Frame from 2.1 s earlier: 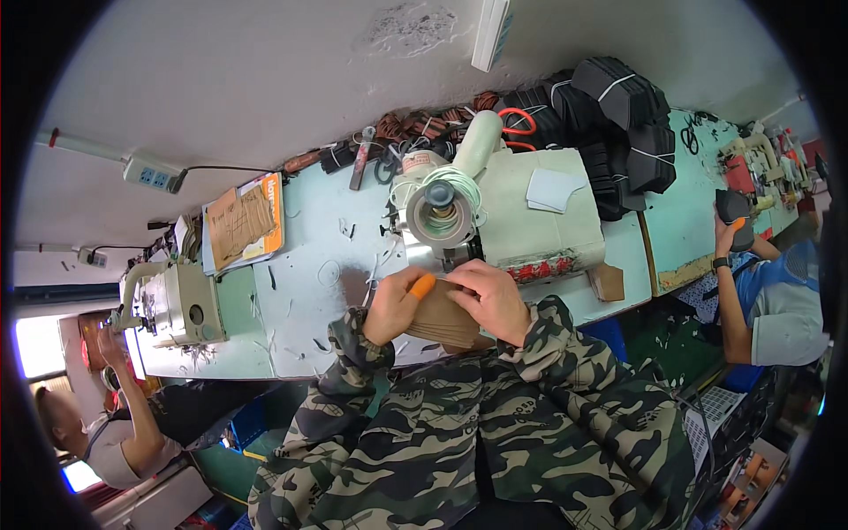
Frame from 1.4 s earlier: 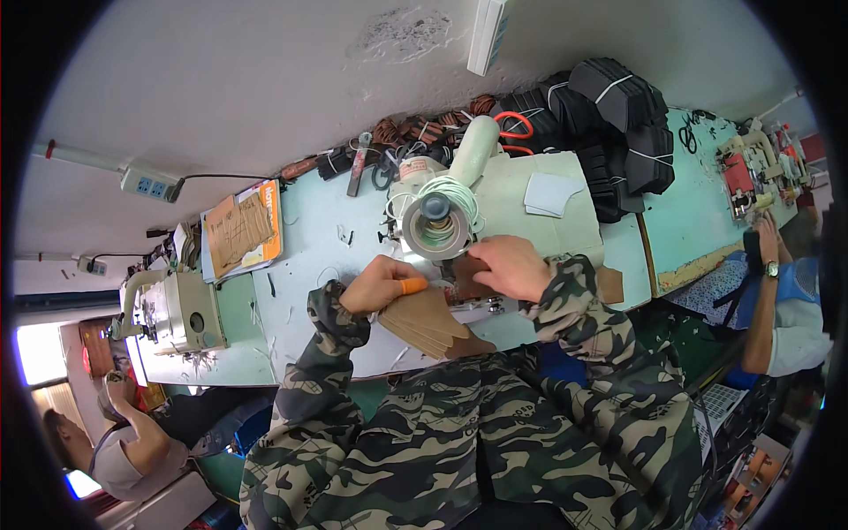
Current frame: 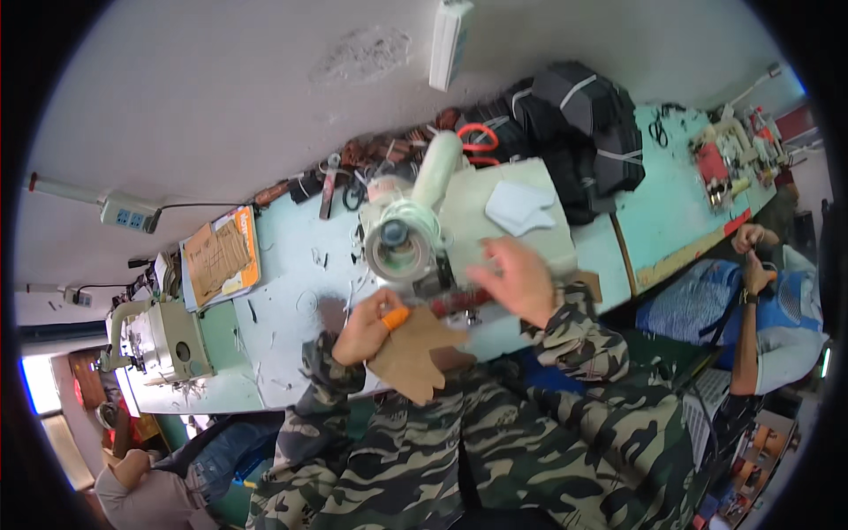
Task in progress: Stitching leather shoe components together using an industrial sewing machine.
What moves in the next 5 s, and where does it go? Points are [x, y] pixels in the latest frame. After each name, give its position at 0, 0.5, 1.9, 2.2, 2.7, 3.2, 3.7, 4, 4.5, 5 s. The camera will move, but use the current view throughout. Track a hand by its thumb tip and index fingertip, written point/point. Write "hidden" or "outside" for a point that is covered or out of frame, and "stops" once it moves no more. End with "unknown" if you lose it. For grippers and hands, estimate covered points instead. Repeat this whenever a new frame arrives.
stack of brown leather pieces: [415, 355] [403, 339] [400, 327] [406, 320] [408, 324] [432, 321] [411, 310] [413, 312] [489, 226] [525, 210]
left hand: [405, 311]/[401, 311] [402, 289]/[400, 295] [396, 290]/[401, 287] [397, 296]/[399, 290] [401, 293]/[392, 300] [414, 311]/[406, 301] [393, 306]/[394, 301] [397, 292]/[397, 299] [435, 345]/[430, 335] [439, 356]/[432, 340]
right hand: [471, 274]/[483, 253] [452, 299]/[454, 282] [454, 301]/[450, 285] [469, 290]/[462, 272] [482, 292]/[478, 277] [453, 294]/[450, 279] [470, 290]/[467, 274] [476, 295]/[472, 281] [481, 247]/[485, 218] [466, 311]/[477, 253]

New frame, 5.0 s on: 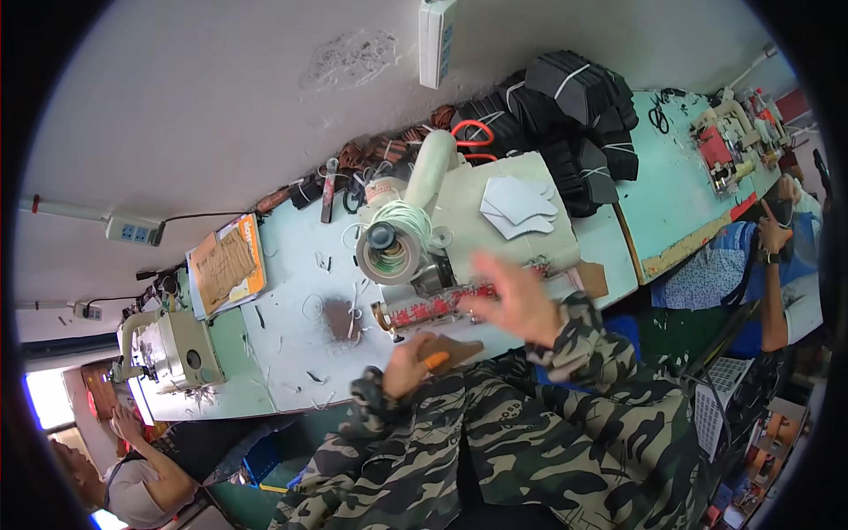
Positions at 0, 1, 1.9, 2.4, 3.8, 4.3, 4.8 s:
stack of brown leather pieces: [450, 352] [430, 377] [413, 356] [403, 343] [421, 335] [416, 348] [409, 339]
brown leather piece: hidden hidden hidden [448, 292] [517, 205] stops
left hand: [443, 355]/[436, 340] [426, 341]/[430, 333] [407, 309]/[411, 314] [399, 306]/[404, 306] [407, 314]/[409, 296] [408, 310]/[412, 306] [402, 306]/[408, 302]
right hand: [466, 309]/[475, 251] [413, 251]/[405, 200] [427, 306]/[429, 293] [461, 292]/[456, 275] [429, 321]/[430, 305] [431, 306]/[432, 296] [459, 292]/[459, 273]

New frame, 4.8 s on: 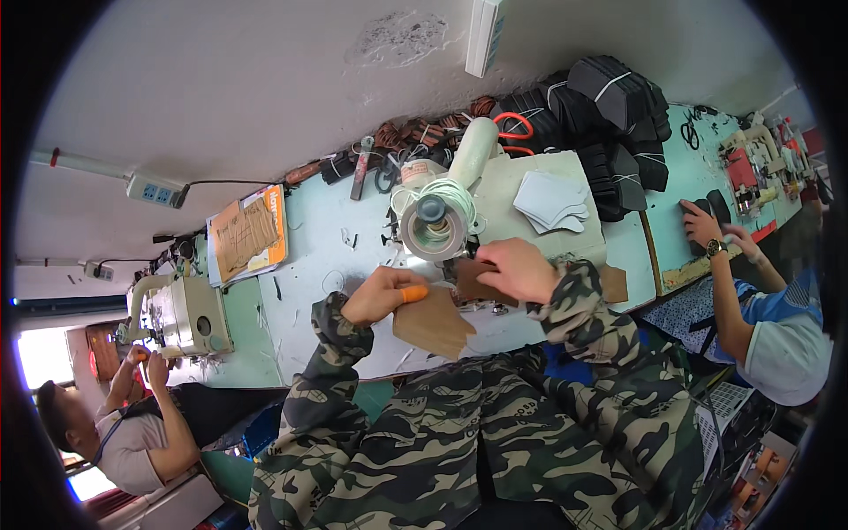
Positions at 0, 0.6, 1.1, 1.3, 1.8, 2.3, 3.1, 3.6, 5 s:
stack of brown leather pieces: [432, 322] [426, 309] [442, 323] [452, 361] [440, 323] [431, 322] [424, 320] [424, 318] [427, 314]
brown leather piece: [480, 282] [486, 288] [482, 293] [516, 211] [547, 201] stops
bunch of brown leather pieces: hidden hidden hidden hidden hidden hidden [480, 289] [474, 294] [514, 282]
left hand: [425, 290]/[430, 287] [406, 262]/[403, 268] [433, 270]/[430, 276] [447, 328]/[444, 327] [431, 292]/[431, 283] [423, 282]/[421, 287] [421, 288]/[424, 286] [420, 282]/[421, 282] [420, 284]/[418, 281]
right hand: [482, 281]/[484, 263] [491, 292]/[487, 279] [484, 287]/[481, 272] [518, 224]/[517, 206] [452, 306]/[449, 285] [471, 288]/[471, 269] [481, 278]/[482, 267] [478, 283]/[481, 268] [514, 289]/[508, 268]

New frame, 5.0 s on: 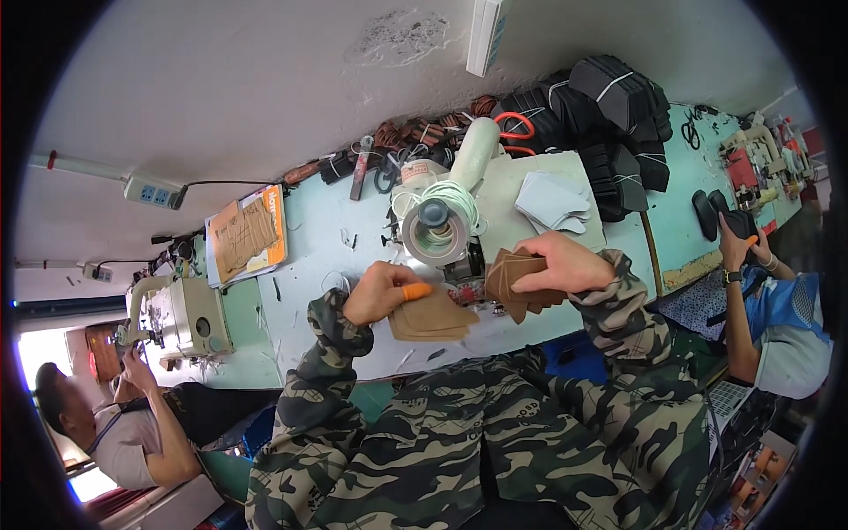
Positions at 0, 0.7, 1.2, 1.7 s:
stack of brown leather pieces: [431, 315] [439, 308] [434, 310] [439, 296]
bunch of brown leather pieces: [518, 284] [512, 294] [504, 280] [497, 283]
right hand: [518, 291]/[512, 270] [513, 302]/[506, 287] [505, 283]/[502, 262] [499, 286]/[486, 258]

